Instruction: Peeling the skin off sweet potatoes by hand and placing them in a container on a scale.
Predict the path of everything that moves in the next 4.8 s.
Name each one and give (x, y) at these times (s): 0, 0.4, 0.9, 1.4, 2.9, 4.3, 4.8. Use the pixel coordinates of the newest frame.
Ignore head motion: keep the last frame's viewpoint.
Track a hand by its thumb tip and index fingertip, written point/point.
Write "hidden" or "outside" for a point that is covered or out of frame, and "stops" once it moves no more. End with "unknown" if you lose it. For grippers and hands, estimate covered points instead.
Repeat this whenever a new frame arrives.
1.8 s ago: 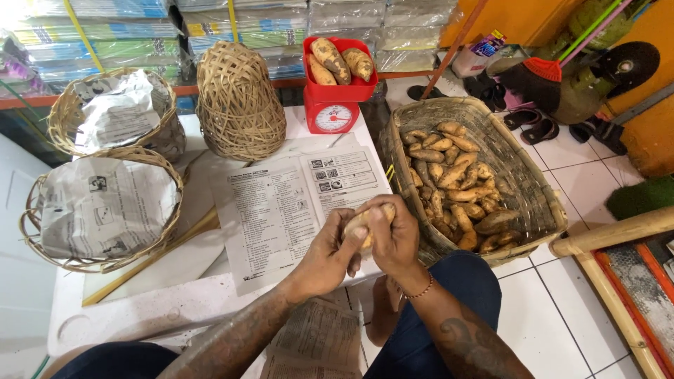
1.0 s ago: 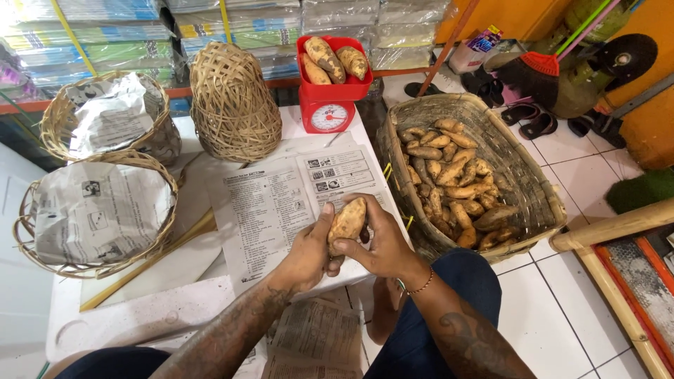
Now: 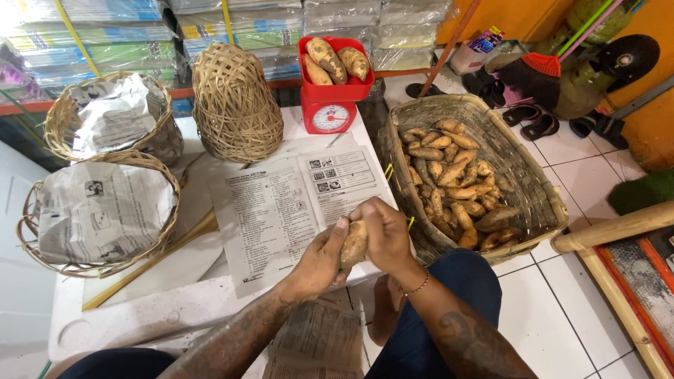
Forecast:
short plump sweet potato: (355, 242) (356, 242) (358, 235) (357, 218) (344, 32) (341, 40) (341, 40)
left hand: (343, 217)/(358, 246) (348, 230)/(366, 224) (364, 255)/(353, 214) (349, 226)/(352, 212) (320, 286)/(320, 261) (318, 292)/(320, 258) (313, 298)/(311, 266)
right hand: (363, 208)/(350, 218) (369, 207)/(358, 219) (365, 204)/(360, 207) (360, 213)/(353, 207) (337, 33)/(352, 37) (460, 175)/(467, 180) (422, 231)/(424, 235)

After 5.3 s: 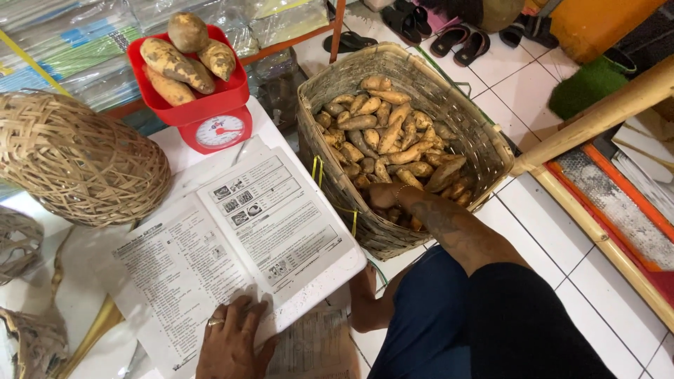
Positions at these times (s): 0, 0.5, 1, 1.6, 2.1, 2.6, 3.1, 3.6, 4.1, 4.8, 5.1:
long tapered sweet potato: (358, 122) (358, 122) (364, 127) (371, 133) (401, 150) (380, 151) (298, 260) (280, 273) (274, 288) (283, 291) (291, 289)
left hand: (278, 338)/(262, 302) (275, 339)/(262, 302) (282, 328)/(264, 298) (278, 320)/(264, 294) (274, 323)/(261, 293) (287, 321)/(273, 280) (294, 314)/(286, 294) (289, 321)/(278, 267) (269, 321)/(294, 273) (260, 291)/(299, 293) (299, 325)/(295, 271)
right hand: (382, 202)/(381, 208) (384, 180)/(386, 183) (358, 133)/(352, 112) (387, 130)/(392, 133) (418, 153)/(397, 141) (380, 161)/(376, 106) (283, 266)/(288, 225) (261, 288)/(266, 241) (278, 283)/(257, 248) (272, 283)/(269, 271) (314, 230)/(282, 259)

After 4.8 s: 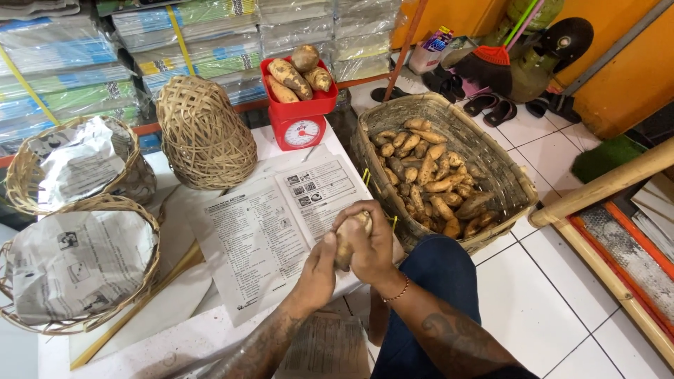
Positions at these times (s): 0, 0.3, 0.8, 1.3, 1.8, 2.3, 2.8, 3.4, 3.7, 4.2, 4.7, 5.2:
long tapered sweet potato: (351, 238) (356, 239) (350, 242) (344, 238) (350, 252) (345, 261) (339, 255) (323, 255) (329, 249) (333, 252) (339, 248) (334, 233)
left hand: (333, 236)/(355, 253) (358, 267)/(358, 231) (358, 266)/(341, 236) (357, 266)/(340, 244) (350, 238)/(359, 256) (349, 235)/(357, 244) (344, 238)/(350, 230) (322, 218)/(338, 229) (321, 223)/(342, 231) (330, 219)/(345, 240) (331, 223)/(350, 239) (307, 217)/(339, 225)
right hand: (352, 219)/(348, 215) (383, 193)/(356, 211) (369, 201)/(348, 224) (347, 210)/(337, 220) (369, 205)/(343, 230) (363, 209)/(333, 229) (360, 209)/(326, 217) (331, 229)/(309, 207) (320, 257)/(309, 210) (341, 218)/(318, 215) (360, 211)/(336, 216) (317, 250)/(340, 185)

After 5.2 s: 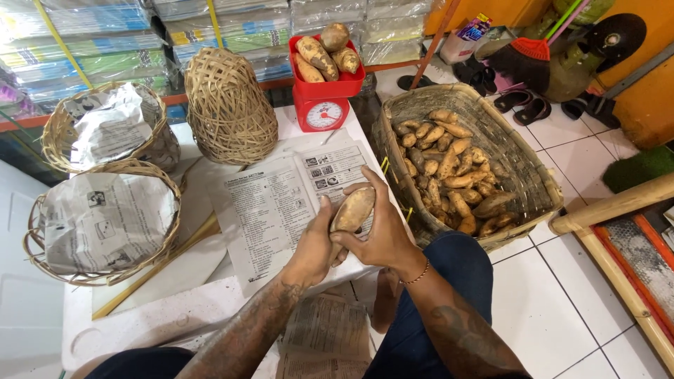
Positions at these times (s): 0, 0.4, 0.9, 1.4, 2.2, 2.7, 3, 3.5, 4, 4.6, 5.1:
left hand: (325, 199)/(355, 211) (319, 206)/(358, 197) (327, 214)/(350, 192) (332, 218)/(354, 189) (317, 204)/(340, 194) (330, 207)/(354, 221) (357, 226)/(359, 212) (355, 223)/(357, 232) (362, 234)/(355, 224) (356, 251)/(344, 227) (347, 251)/(344, 220)
right hand: (333, 233)/(362, 170) (352, 215)/(363, 175) (339, 220)/(360, 174) (347, 212)/(353, 187) (336, 230)/(356, 171) (349, 211)/(349, 180) (375, 191)/(356, 181) (361, 202)/(346, 190) (359, 203)/(340, 189) (361, 193)/(351, 182) (355, 202)/(349, 188)

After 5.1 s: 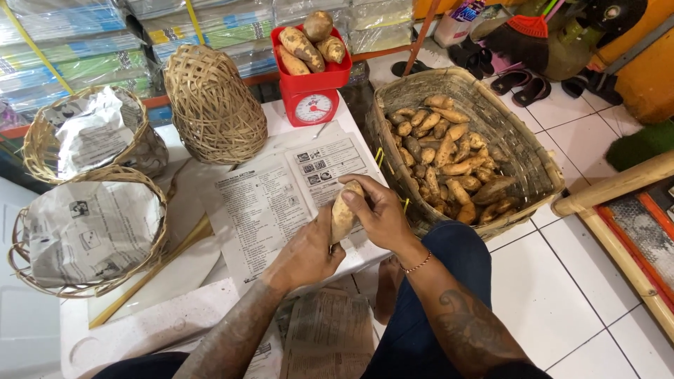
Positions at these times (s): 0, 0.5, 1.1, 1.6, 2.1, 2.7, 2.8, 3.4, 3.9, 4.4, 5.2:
long tapered sweet potato: (344, 213) (346, 216) (363, 233) (362, 215) (351, 208) (346, 207) (347, 210) (350, 209) (359, 210) (354, 216) (350, 214)
left hand: (340, 246)/(336, 215) (352, 247)/(341, 239) (367, 257)/(362, 265) (342, 220)/(361, 238) (324, 213)/(351, 198) (306, 202)/(341, 185) (308, 204)/(342, 184) (326, 211)/(349, 228) (361, 244)/(349, 221) (356, 248)/(354, 236) (352, 249)/(340, 229)
right hand: (345, 196)/(338, 183) (345, 194)/(333, 183) (357, 221)/(361, 204) (374, 199)/(370, 178) (334, 229)/(360, 153) (330, 226)/(355, 168) (346, 199)/(354, 174) (345, 210)/(348, 177) (349, 188)/(356, 190) (341, 197)/(344, 193) (333, 204)/(344, 196)

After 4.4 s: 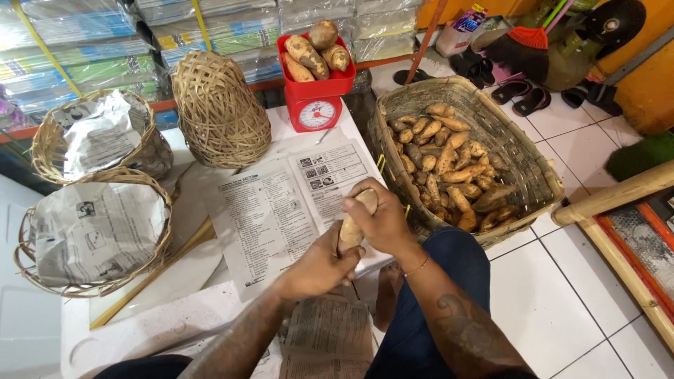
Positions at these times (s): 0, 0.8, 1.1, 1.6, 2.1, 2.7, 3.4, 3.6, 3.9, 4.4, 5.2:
long tapered sweet potato: (357, 220) (353, 217) (354, 231) (346, 229) (356, 213) (351, 228) (349, 214) (350, 214) (348, 212) (393, 164) (297, 40)
left hand: (358, 251)/(356, 240) (354, 253)/(342, 233) (355, 264)/(352, 255) (356, 266)/(349, 267) (358, 246)/(340, 235) (352, 234)/(348, 255) (355, 243)/(336, 230) (359, 242)/(337, 235) (355, 235)/(327, 249) (346, 258)/(341, 269) (328, 277)/(325, 274)
right hand: (344, 200)/(347, 197) (335, 207)/(347, 200) (360, 189)/(341, 207) (336, 214)/(329, 213) (358, 190)/(358, 177) (362, 195)/(352, 188) (345, 196)/(348, 185) (369, 182)/(344, 184) (346, 200)/(343, 184) (384, 172)/(377, 162) (300, 57)/(309, 40)

